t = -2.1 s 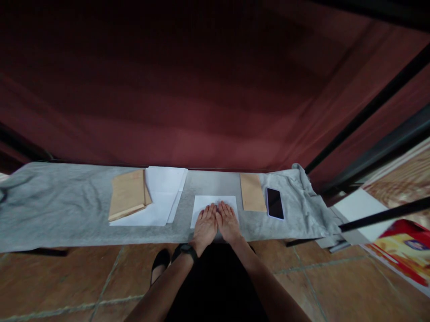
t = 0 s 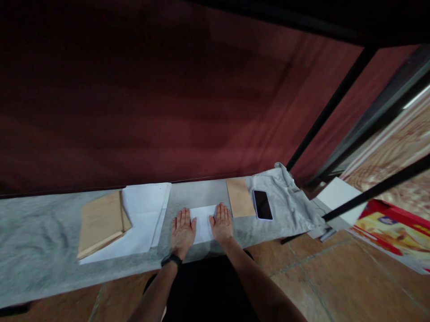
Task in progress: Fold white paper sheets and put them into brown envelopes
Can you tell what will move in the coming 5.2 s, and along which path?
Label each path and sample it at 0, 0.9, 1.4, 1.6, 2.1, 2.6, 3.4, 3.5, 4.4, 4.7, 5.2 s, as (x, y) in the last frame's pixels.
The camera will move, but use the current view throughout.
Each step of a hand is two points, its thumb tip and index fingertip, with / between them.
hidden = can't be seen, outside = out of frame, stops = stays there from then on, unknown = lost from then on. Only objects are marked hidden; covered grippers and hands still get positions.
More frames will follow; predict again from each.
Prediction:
left hand: (193, 221)/(187, 211) (199, 236)/(197, 223) (207, 234)/(205, 220) (213, 234)/(213, 222) (202, 235)/(202, 225) (202, 213)/(206, 207) (197, 236)/(204, 234) (200, 239)/(206, 236) (202, 242)/(205, 227) (204, 228)/(205, 217) (205, 227)/(206, 215)
right hand: (211, 218)/(219, 207) (203, 233)/(204, 221) (213, 244)/(213, 229) (212, 245)/(213, 229) (213, 244)/(212, 229) (211, 245)/(213, 229) (228, 236)/(228, 224) (226, 236)/(225, 223) (205, 228)/(204, 218) (208, 231)/(206, 218) (212, 224)/(213, 213)

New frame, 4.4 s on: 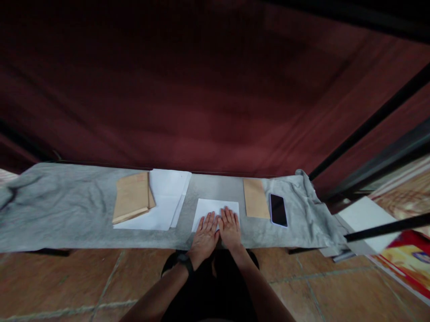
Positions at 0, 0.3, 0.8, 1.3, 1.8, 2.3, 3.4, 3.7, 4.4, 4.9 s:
left hand: (215, 232)/(219, 219) (219, 219)/(220, 209) (219, 219)/(221, 208) (216, 219)/(220, 208) (212, 220)/(208, 207) (221, 218)/(221, 207) (219, 213)/(220, 203) (208, 215)/(207, 204) (211, 234)/(209, 218) (227, 229)/(226, 215)
right hand: (220, 220)/(219, 210) (222, 223)/(220, 211) (226, 218)/(228, 207) (221, 214)/(222, 206) (223, 216)/(225, 206) (223, 217)/(225, 206) (215, 241)/(215, 226) (215, 241)/(216, 226) (227, 230)/(231, 217) (232, 232)/(236, 219)

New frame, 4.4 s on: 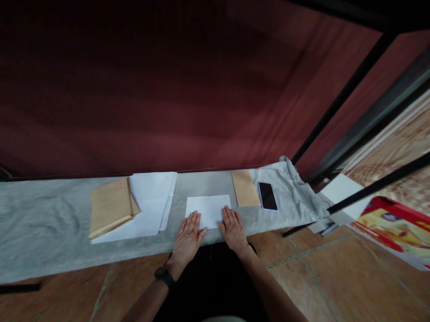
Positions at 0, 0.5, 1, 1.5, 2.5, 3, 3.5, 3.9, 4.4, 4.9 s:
folded white paper sheet: (208, 212) (208, 212) (208, 211) (208, 211) (209, 212) (209, 212) (208, 213) (205, 219) (203, 225) (204, 214)
left hand: (204, 230)/(200, 215) (220, 222)/(217, 209) (212, 222)/(211, 208) (213, 222)/(211, 210) (205, 223)/(201, 210) (192, 217)/(190, 210) (190, 221)/(186, 219) (195, 234)/(193, 229) (184, 231)/(183, 226) (188, 231)/(184, 227)
right hand: (220, 223)/(223, 210) (225, 224)/(228, 211) (224, 223)/(227, 211) (213, 211)/(214, 201) (227, 226)/(231, 214) (213, 234)/(214, 219) (215, 233)/(214, 218) (217, 228)/(206, 218) (222, 228)/(208, 218) (219, 223)/(211, 212)

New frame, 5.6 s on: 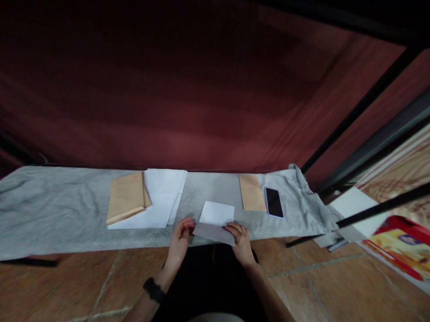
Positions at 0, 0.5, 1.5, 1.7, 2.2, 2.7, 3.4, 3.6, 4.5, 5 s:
folded white paper sheet: (216, 223) (219, 213) (218, 215) (218, 214) (218, 215) (219, 214) (218, 214) (216, 213) (217, 217) (220, 202)
left hand: (191, 227)/(191, 221) (201, 219)/(204, 213) (203, 216)/(204, 216) (202, 216)/(204, 217) (204, 217)/(207, 212) (222, 225)/(223, 213) (219, 220)/(221, 210) (220, 218)/(222, 208) (219, 209)/(223, 206) (218, 208)/(220, 210)
right hand: (230, 235)/(224, 228) (231, 223)/(230, 220) (233, 222)/(231, 218) (233, 222)/(232, 217) (232, 223)/(231, 213) (231, 223)/(230, 213) (225, 221)/(226, 210) (225, 220)/(226, 209) (231, 219)/(229, 208) (248, 213)/(241, 205)

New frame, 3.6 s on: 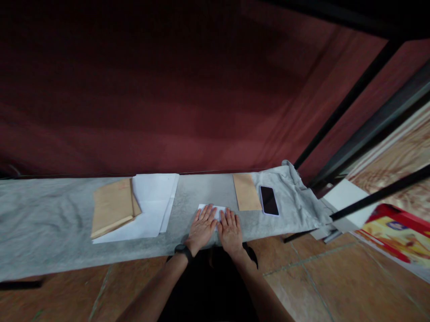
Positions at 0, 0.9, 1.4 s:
folded white paper sheet: (211, 216) (212, 220) (214, 205)
left hand: (215, 221)/(217, 210) (214, 212)/(218, 208) (212, 212)/(215, 213)
right hand: (220, 223)/(221, 212) (226, 221)/(224, 210) (244, 214)/(236, 206)

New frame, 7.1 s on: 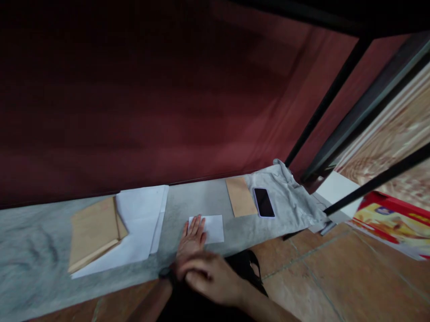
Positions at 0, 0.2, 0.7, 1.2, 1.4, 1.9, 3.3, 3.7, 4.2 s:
left hand: (203, 235)/(204, 222) (209, 234)/(210, 220) (195, 237)/(191, 223) (197, 245)/(194, 230) (202, 242)/(201, 227) (192, 244)/(190, 229) (205, 243)/(209, 235) (202, 237)/(200, 223) (199, 231)/(196, 219)
right hand: (199, 255)/(194, 251) (216, 230)/(211, 221) (214, 233)/(214, 219) (219, 235)/(220, 221) (214, 236)/(213, 222) (220, 243)/(220, 228) (220, 236)/(215, 223) (210, 235)/(209, 223) (212, 231)/(212, 218)

